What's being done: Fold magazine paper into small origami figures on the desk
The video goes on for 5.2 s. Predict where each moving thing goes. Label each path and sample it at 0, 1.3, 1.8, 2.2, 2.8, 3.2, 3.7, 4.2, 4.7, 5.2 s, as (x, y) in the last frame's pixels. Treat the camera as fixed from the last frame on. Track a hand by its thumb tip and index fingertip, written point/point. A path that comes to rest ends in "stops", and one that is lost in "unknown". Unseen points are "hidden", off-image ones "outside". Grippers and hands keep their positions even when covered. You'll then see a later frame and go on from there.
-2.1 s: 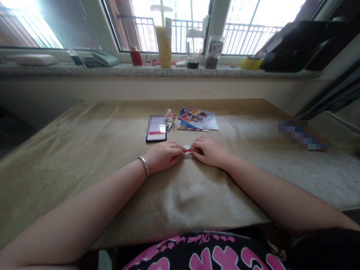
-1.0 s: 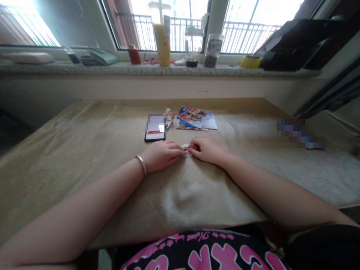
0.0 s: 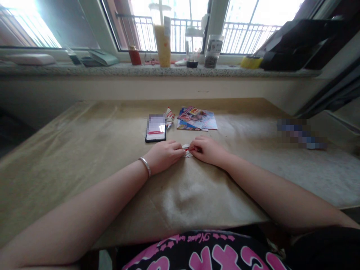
left hand: (182, 155)/(183, 155) (179, 152)/(184, 152) (178, 152)/(183, 154) (178, 153)/(183, 154) (175, 153)/(184, 153) (176, 154)/(182, 154) (173, 154)/(175, 155) (173, 152)/(177, 152) (181, 153)/(184, 150) (181, 153)/(182, 152)

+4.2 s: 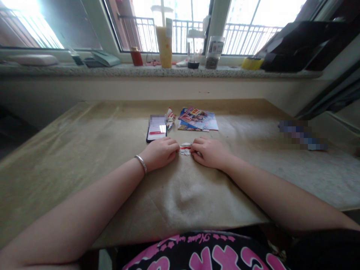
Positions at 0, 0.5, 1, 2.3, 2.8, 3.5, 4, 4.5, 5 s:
left hand: (174, 153)/(178, 152) (182, 154)/(185, 150) (182, 153)/(183, 152) (181, 150)/(181, 148) (179, 151)/(180, 149) (182, 153)/(179, 154) (182, 154)/(180, 153) (183, 154)/(180, 155) (180, 152)/(176, 154)
right hand: (193, 153)/(191, 153) (189, 153)/(188, 150) (188, 154)/(188, 153) (187, 148)/(188, 148) (188, 150)/(189, 148) (187, 153)/(188, 152) (187, 153)/(189, 154) stops

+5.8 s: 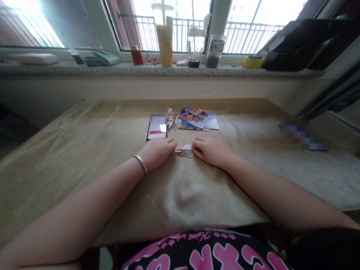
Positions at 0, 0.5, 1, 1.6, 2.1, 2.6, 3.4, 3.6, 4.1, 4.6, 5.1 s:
red and white folded magazine paper: (185, 151) (186, 150) (186, 151) (187, 151) (187, 144) (186, 147) (186, 147) stops
left hand: (173, 149)/(170, 150) (180, 149)/(177, 148) (180, 150)/(176, 152) (179, 149)/(176, 151) (177, 145)/(176, 147) (181, 145)/(182, 143) (181, 145)/(185, 147) (180, 150)/(186, 149) (181, 151)/(187, 148) (183, 150)/(184, 149) (183, 155)/(185, 149)
right hand: (194, 149)/(196, 151) (192, 149)/(194, 150) (193, 150)/(195, 150) (201, 148)/(201, 150) (200, 141)/(200, 141) (197, 143)/(194, 141) (191, 145)/(191, 146) (192, 146)/(189, 144) (190, 146)/(190, 146) (190, 147)/(193, 148) (190, 146)/(193, 148)

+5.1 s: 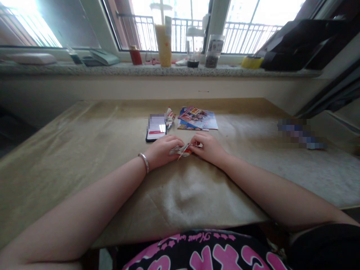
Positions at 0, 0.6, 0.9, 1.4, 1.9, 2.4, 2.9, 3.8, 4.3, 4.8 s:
left hand: (182, 155)/(184, 149) (181, 150)/(179, 150) (179, 150)/(182, 151) (179, 148)/(183, 150) (179, 156)/(187, 155) (182, 157)/(188, 155) (181, 153)/(181, 154) (178, 147)/(180, 147) (181, 147)/(182, 148) (182, 149)/(182, 151)
right hand: (189, 146)/(193, 148) (193, 149)/(188, 146) (191, 149)/(185, 146) (192, 150)/(190, 149) (196, 149)/(193, 148) (193, 151)/(192, 150) (193, 156)/(189, 155) (193, 149)/(190, 149) (190, 146)/(190, 145) (189, 149)/(189, 150)

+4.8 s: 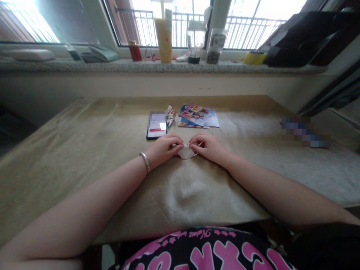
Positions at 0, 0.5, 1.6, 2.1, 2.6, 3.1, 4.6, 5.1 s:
left hand: (183, 147)/(183, 148) (181, 151)/(183, 150) (180, 149)/(181, 151) (177, 149)/(178, 151) (178, 151)/(176, 153) (179, 148)/(181, 145) (183, 150)/(185, 147) (184, 160)/(186, 157)
right hand: (191, 147)/(191, 148) (191, 151)/(191, 150) (191, 151)/(191, 152) (193, 150)/(192, 151) (194, 151)/(193, 152) (193, 150)/(191, 146) (194, 148)/(193, 148) (193, 155)/(191, 156)

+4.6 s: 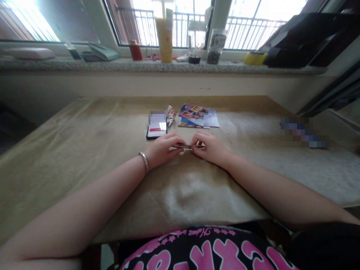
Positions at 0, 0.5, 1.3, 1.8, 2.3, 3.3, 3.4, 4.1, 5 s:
left hand: (183, 150)/(185, 147) (184, 159)/(186, 156) (181, 151)/(183, 152) (181, 150)/(181, 152) (181, 150)/(180, 151) (184, 147)/(181, 150) (184, 147)/(181, 149) (183, 147)/(181, 148) (182, 149)/(183, 151)
right hand: (194, 148)/(193, 148) (193, 155)/(191, 155) (191, 150)/(190, 150) (190, 153)/(189, 153) (188, 153)/(188, 151) (190, 149)/(188, 148) stops

